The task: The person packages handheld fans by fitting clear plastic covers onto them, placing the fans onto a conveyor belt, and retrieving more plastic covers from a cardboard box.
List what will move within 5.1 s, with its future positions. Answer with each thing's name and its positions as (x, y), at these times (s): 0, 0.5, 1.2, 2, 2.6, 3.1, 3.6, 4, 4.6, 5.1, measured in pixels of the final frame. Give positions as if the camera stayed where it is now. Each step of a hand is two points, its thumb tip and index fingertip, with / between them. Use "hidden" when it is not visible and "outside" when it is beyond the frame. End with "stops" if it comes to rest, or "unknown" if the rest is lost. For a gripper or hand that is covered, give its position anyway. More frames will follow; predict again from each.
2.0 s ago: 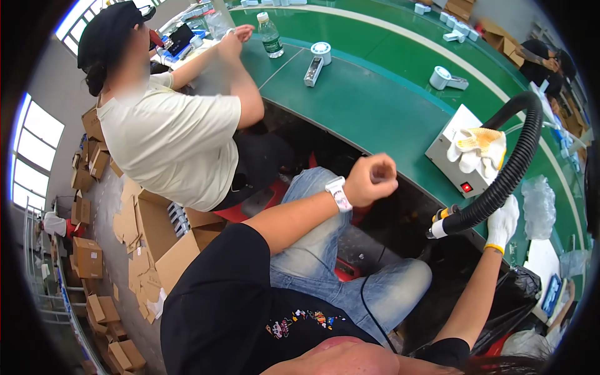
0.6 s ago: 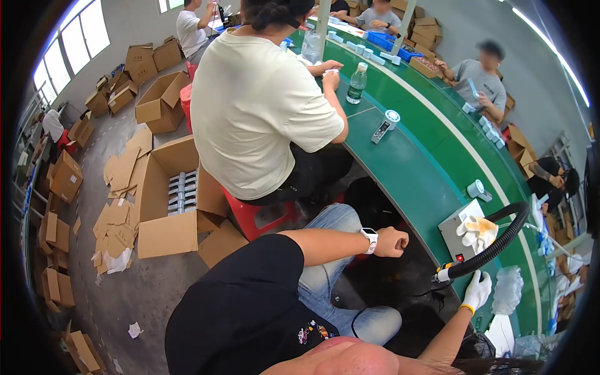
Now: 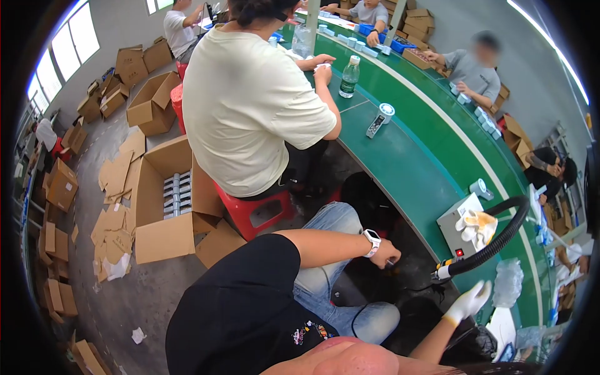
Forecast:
light blue handheld fan: (381, 119) (381, 119) (381, 119) (409, 225) (402, 281) (398, 270) (389, 273) (366, 307) (380, 255) (442, 135)
clear plastic cover: (391, 262) (393, 289) (411, 283) (413, 278) (401, 295) (413, 290) (412, 287) (410, 318) (436, 281) (463, 141)
left hand: (381, 269)/(393, 261) (383, 298)/(397, 291) (417, 233)/(419, 229) (418, 234)/(418, 226) (407, 280)/(414, 262) (409, 258)/(416, 247) (405, 257)/(404, 255) (371, 316)/(384, 308) (397, 248)/(403, 236) (452, 152)/(452, 138)
right hand: (480, 284)/(485, 283) (393, 295)/(399, 287) (392, 284)/(398, 280) (385, 285)/(403, 278) (385, 290)/(405, 284) (412, 289)/(398, 276) (390, 293)/(413, 279) (368, 323)/(373, 307) (429, 302)/(437, 293) (513, 259)/(517, 261)

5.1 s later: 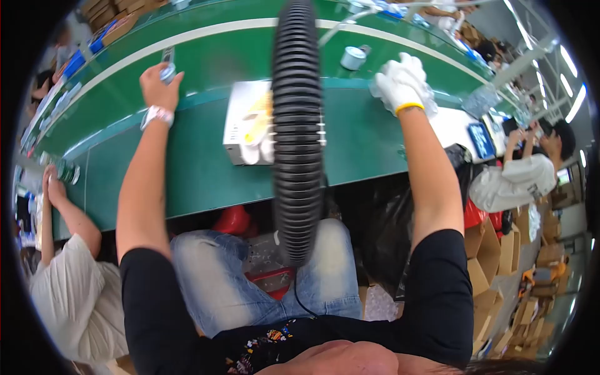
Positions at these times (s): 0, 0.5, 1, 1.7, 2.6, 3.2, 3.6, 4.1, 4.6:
light blue handheld fan: (167, 67) (185, 67) (185, 67) (185, 67) (185, 67) hidden hidden hidden hidden
clear plastic cover: (168, 55) (170, 75) (170, 75) (170, 75) (170, 75) hidden hidden hidden hidden
clear plastic cover: hidden (333, 223) (293, 256) (281, 254) (284, 254) (359, 287) (395, 283) (379, 254) (381, 251)
black trash bag: (450, 192) (450, 192) (450, 192) (450, 192) (450, 192) (450, 192) (426, 213) (404, 206) (396, 206)
left hand: (179, 74)/(164, 65) (237, 217)/(241, 203) (279, 265)/(289, 244) (277, 245)/(282, 232) (269, 259)/(271, 247) (355, 301)/(360, 284) (393, 285)/(401, 278) (378, 263)/(381, 255) (380, 260)/(384, 251)
right hand: (384, 75)/(393, 70) (345, 226)/(355, 204) (275, 271)/(277, 250) (428, 231)/(433, 231) (275, 270)/(279, 242) (469, 275)/(476, 277) (388, 257)/(386, 253) (395, 278)/(405, 276) (389, 271)/(399, 268)

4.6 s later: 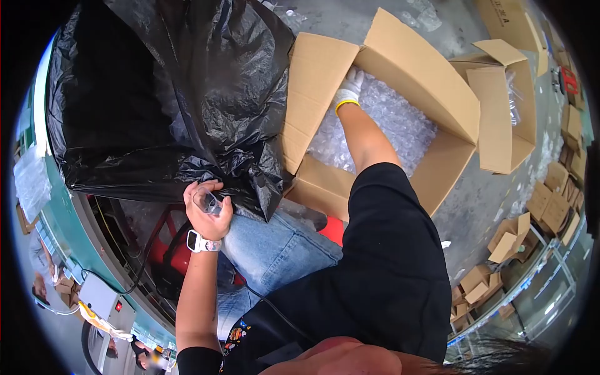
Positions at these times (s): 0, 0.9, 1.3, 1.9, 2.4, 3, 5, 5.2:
clear plastic cover: (208, 202) (207, 203) (207, 201) (203, 208) (206, 212) (210, 236) hidden (194, 246)
wrapped bundle of clear plastic covers: hidden hidden hidden (341, 94) (351, 93) (177, 237) (55, 246) (55, 246)
black trash bag: (173, 103) (173, 102) (172, 99) (161, 122) (157, 160) (141, 188) hidden (131, 207)
left hand: (228, 196)/(214, 187) (229, 198)/(208, 180) (230, 197)/(209, 178) (226, 205)/(204, 190) (221, 216)/(204, 205) (219, 241)/(205, 230) unknown
right hand: (324, 88)/(334, 66) (331, 102)/(339, 73) (328, 96)/(330, 69) (325, 97)/(338, 70) (349, 116)/(363, 87) (200, 283)/(142, 235) unknown

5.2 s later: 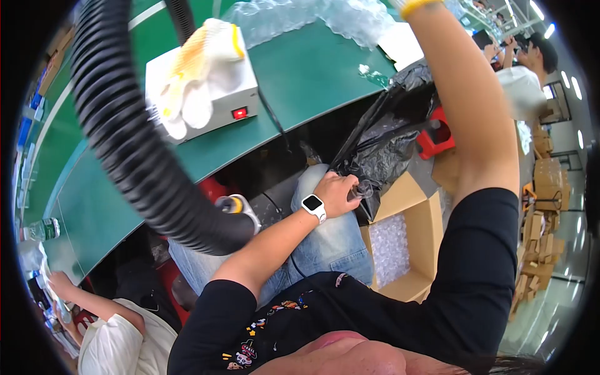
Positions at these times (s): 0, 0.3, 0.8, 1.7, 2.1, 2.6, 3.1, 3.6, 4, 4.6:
clear plastic cover: (354, 192) (358, 189) (375, 190) (371, 189) (370, 186) (360, 184) (361, 184) (368, 183) (371, 196) (361, 201)
wrapped bundle of clear plastic covers: hidden hidden hidden hidden hidden hidden hidden (379, 227) (416, 230) (356, 65)
black trash bag: (384, 141) (392, 146) (403, 144) (397, 149) (392, 148) (382, 146) (381, 147) (392, 149) (401, 149) (394, 159)
left hand: (357, 199)/(354, 185) (363, 198)/(360, 184) (377, 200)/(378, 188) (374, 199)/(374, 188) (373, 197)/(373, 185) (364, 193)/(364, 182) (365, 193)/(365, 181) (372, 195)/(370, 183) (377, 203)/(372, 191) (358, 210)/(356, 197)
right hand: outside (495, 132)/(497, 129) (379, 225)/(380, 219) (433, 207)/(431, 207) (368, 220)/(376, 212) (365, 214)/(369, 215) (360, 212)/(362, 213) (375, 220)/(387, 216) (419, 236)/(434, 221) (368, 73)/(380, 49)

